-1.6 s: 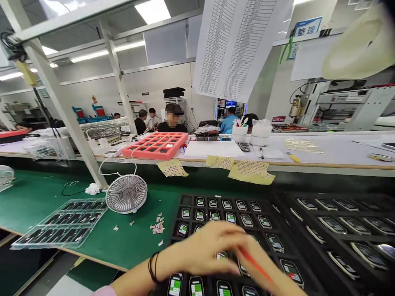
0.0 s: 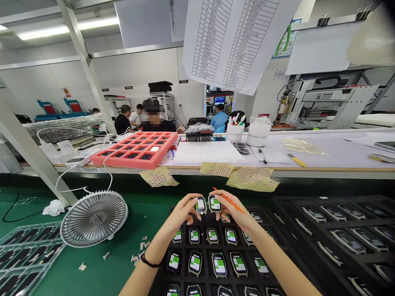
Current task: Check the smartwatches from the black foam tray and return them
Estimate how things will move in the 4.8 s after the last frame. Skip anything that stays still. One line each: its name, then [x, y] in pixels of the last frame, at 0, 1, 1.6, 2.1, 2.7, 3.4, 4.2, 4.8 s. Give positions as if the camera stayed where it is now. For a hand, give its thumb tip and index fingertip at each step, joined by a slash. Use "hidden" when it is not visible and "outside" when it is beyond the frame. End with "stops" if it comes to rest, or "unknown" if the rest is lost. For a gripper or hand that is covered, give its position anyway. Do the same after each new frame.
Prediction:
left hand: [199, 198]/[202, 197] [201, 202]/[203, 200] [190, 220]/[200, 199] [205, 214]/[201, 194] [199, 201]/[199, 194] [203, 208]/[200, 193] [199, 201]/[203, 204] [205, 213]/[203, 200]
right hand: [215, 197]/[210, 195] [215, 204]/[208, 198] [225, 212]/[213, 194] [218, 211]/[214, 193] [216, 207]/[210, 195] [215, 208]/[211, 195] [215, 200]/[212, 202] [213, 211]/[211, 200]

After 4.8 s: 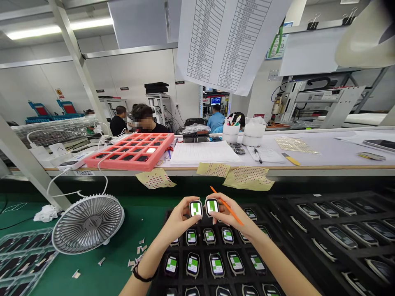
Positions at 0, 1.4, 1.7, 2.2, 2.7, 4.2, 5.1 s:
left hand: [202, 214]/[200, 201] [198, 206]/[200, 201] [200, 211]/[199, 199] [198, 205]/[198, 205] [199, 207]/[197, 204] [198, 209]/[198, 197] [200, 212]/[198, 198]
right hand: [210, 212]/[208, 201] [212, 204]/[211, 201] [213, 210]/[209, 197] [213, 205]/[208, 198] [211, 208]/[211, 201] [215, 204]/[212, 198] [213, 203]/[211, 198]

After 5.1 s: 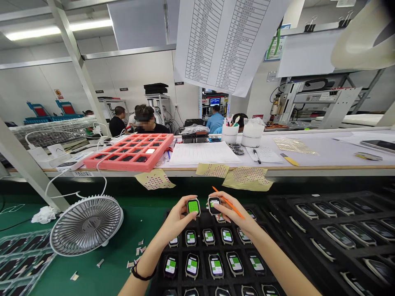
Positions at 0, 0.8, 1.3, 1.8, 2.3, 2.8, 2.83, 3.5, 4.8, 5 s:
orange stick tool: [228, 203] [219, 213] [223, 218] [228, 223] [245, 216] [259, 234] [259, 233] [259, 229] [252, 233] [244, 218]
silver smartwatch body: [193, 207] [201, 218] [204, 226] [204, 229] [200, 222] [204, 225] [204, 225] [204, 224] [204, 223] [202, 220]
silver smartwatch body: [215, 206] [206, 213] [210, 225] [211, 227] [206, 221] [210, 223] [210, 223] [210, 223] [210, 221] [208, 218]
left hand: [199, 212]/[197, 198] [202, 225]/[207, 208] [209, 234]/[210, 213] [208, 237]/[212, 216] [205, 232]/[206, 211] [207, 234]/[209, 212] [208, 234]/[209, 212] [206, 233]/[210, 211] [209, 233]/[210, 211] [204, 228]/[207, 210]
right hand: [212, 203]/[210, 198] [205, 218]/[198, 204] [210, 225]/[201, 211] [209, 234]/[200, 214] [239, 210]/[218, 205] [245, 219]/[228, 233] [243, 219]/[227, 233] [241, 213]/[229, 231] [235, 216]/[223, 232] [224, 209]/[221, 220]

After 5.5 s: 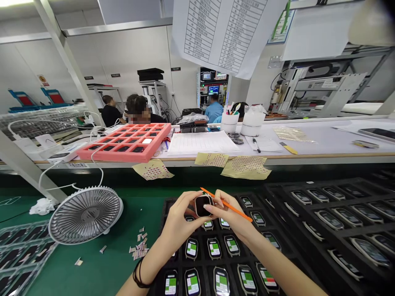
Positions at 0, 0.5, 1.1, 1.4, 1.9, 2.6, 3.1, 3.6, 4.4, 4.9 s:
orange stick tool: [226, 205] [230, 203] [217, 200] [194, 201] [235, 189] [228, 194] [229, 196] [229, 198] hidden hidden
silver smartwatch body: [202, 206] [196, 201] [176, 196] [173, 205] [188, 205] [177, 203] stops
silver smartwatch body: [209, 201] [208, 202] [201, 201] [188, 205] stops
silver smartwatch body: [218, 204] [218, 204] [218, 204] [218, 204] [218, 204] [222, 203] [225, 203] [216, 200] [214, 195] [217, 204]
silver smartwatch body: [233, 202] [233, 202] [233, 202] [233, 202] [233, 202] [235, 201] [235, 200] [233, 201] [238, 198] [242, 204]
left hand: [210, 217]/[205, 195] [203, 211]/[194, 192] [181, 203]/[180, 191] [175, 211]/[175, 201] [189, 211]/[188, 207] [223, 197]/[217, 199] [219, 195]/[223, 198] [211, 193]/[213, 194] [210, 192]/[209, 189] [213, 198]/[210, 193]
right hand: [207, 204]/[223, 207] [211, 199]/[226, 206] [201, 196]/[216, 202] [188, 201]/[193, 204] [229, 191]/[230, 195] [225, 196]/[225, 192] [230, 192]/[229, 192] [224, 192]/[224, 189] [229, 204]/[230, 192] [231, 209]/[231, 194]

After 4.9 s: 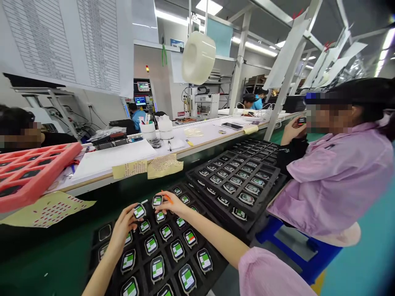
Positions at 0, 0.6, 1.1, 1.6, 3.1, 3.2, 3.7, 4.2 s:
silver smartwatch body: [139, 211] [141, 224] [140, 226] [141, 225] [140, 225] [140, 225] [139, 228] [140, 230]
silver smartwatch body: [157, 201] [152, 214] [149, 218] [150, 218] [150, 218] [151, 218] [152, 219] [154, 221]
left hand: [138, 208]/[139, 205] [141, 219]/[145, 215] [144, 223]/[146, 218] [141, 222]/[146, 217] [141, 222]/[145, 217] [142, 223]/[144, 217] [142, 223]/[144, 220] [141, 221]/[146, 222]
right hand: [156, 209]/[157, 196] [156, 214]/[155, 208] [156, 216]/[153, 213] [156, 216]/[154, 213] [155, 219]/[154, 214] [156, 219]/[154, 214] [156, 216]/[156, 214] [156, 216]/[156, 217]

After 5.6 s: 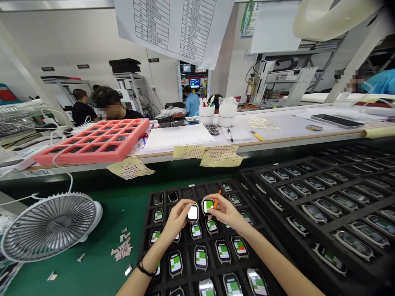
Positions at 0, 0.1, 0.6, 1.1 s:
left hand: [192, 203]/[196, 205] [193, 204]/[197, 203] [194, 205]/[195, 204] [198, 210]/[196, 202]

